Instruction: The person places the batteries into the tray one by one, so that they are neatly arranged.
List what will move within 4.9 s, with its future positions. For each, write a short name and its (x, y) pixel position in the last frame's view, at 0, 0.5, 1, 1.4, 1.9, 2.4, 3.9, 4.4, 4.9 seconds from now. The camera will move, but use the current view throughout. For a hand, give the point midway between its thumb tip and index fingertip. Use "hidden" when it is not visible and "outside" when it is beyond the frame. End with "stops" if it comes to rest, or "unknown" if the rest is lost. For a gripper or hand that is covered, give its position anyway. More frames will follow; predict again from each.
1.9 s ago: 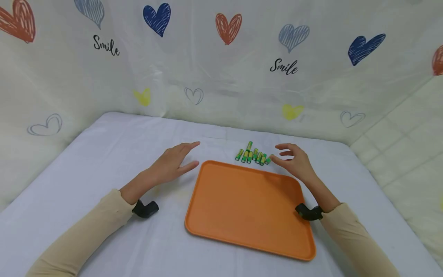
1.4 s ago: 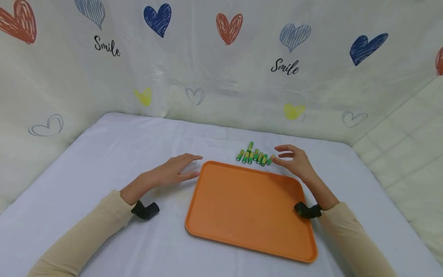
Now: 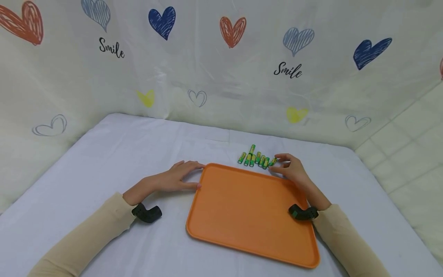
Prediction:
green and yellow battery: (273, 162) (272, 162) (273, 162) (272, 162) (270, 161) (261, 163) (239, 168) (232, 170) (225, 172)
right hand: (279, 162) (278, 162) (279, 161) (279, 160) (277, 161) (268, 162) (245, 169) (238, 171) (231, 173)

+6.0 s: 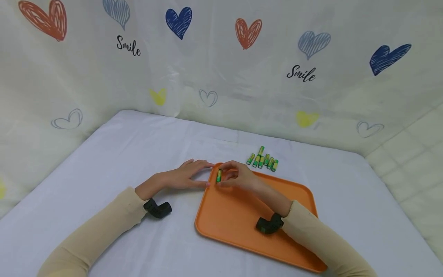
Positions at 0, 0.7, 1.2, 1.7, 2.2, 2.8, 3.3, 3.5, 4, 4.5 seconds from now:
right hand: (224, 176) (220, 178) (220, 178) (224, 177) (232, 176) (244, 171) (254, 168) (258, 167) (270, 164) (279, 162)

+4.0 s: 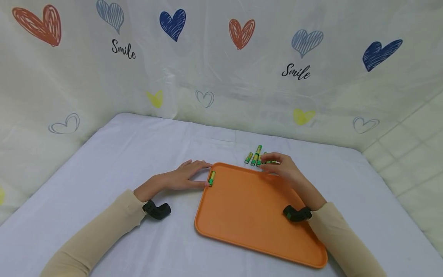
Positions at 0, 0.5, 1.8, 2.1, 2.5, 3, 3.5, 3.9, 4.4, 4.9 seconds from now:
green and yellow battery: (272, 164) (272, 164) (272, 163) (273, 163) (272, 163) (273, 163) (267, 164) (263, 165) (257, 167) (252, 170)
right hand: (268, 162) (277, 160) (277, 163) (278, 162) (278, 162) (279, 162) (273, 163) (268, 165) (263, 167) (258, 171)

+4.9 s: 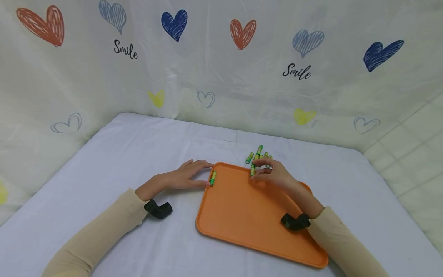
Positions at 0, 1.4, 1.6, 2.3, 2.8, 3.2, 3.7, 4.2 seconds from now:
green and yellow battery: (253, 170) (231, 179) (229, 179) (220, 178) stops
right hand: (259, 171) (236, 179) (234, 179) (225, 178) (221, 177) (221, 177) (224, 176) (232, 172)

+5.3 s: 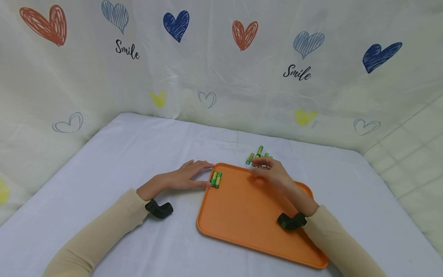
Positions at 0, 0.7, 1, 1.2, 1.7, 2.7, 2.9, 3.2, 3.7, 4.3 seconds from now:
right hand: (258, 166) (266, 164) (268, 163) (271, 162) (278, 158) (274, 161) stops

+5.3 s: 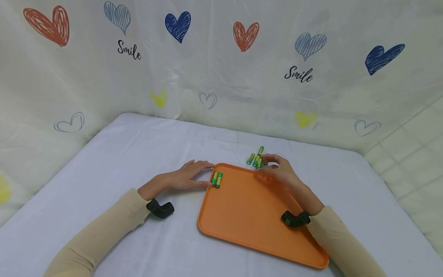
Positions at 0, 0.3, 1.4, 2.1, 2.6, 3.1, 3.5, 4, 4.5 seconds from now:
green and yellow battery: (260, 163) (257, 163) (242, 168) (233, 175) (227, 178) (224, 180) stops
right hand: (266, 163) (263, 163) (248, 169) (239, 175) (233, 179) (230, 179) (229, 179) (230, 176) (232, 176)

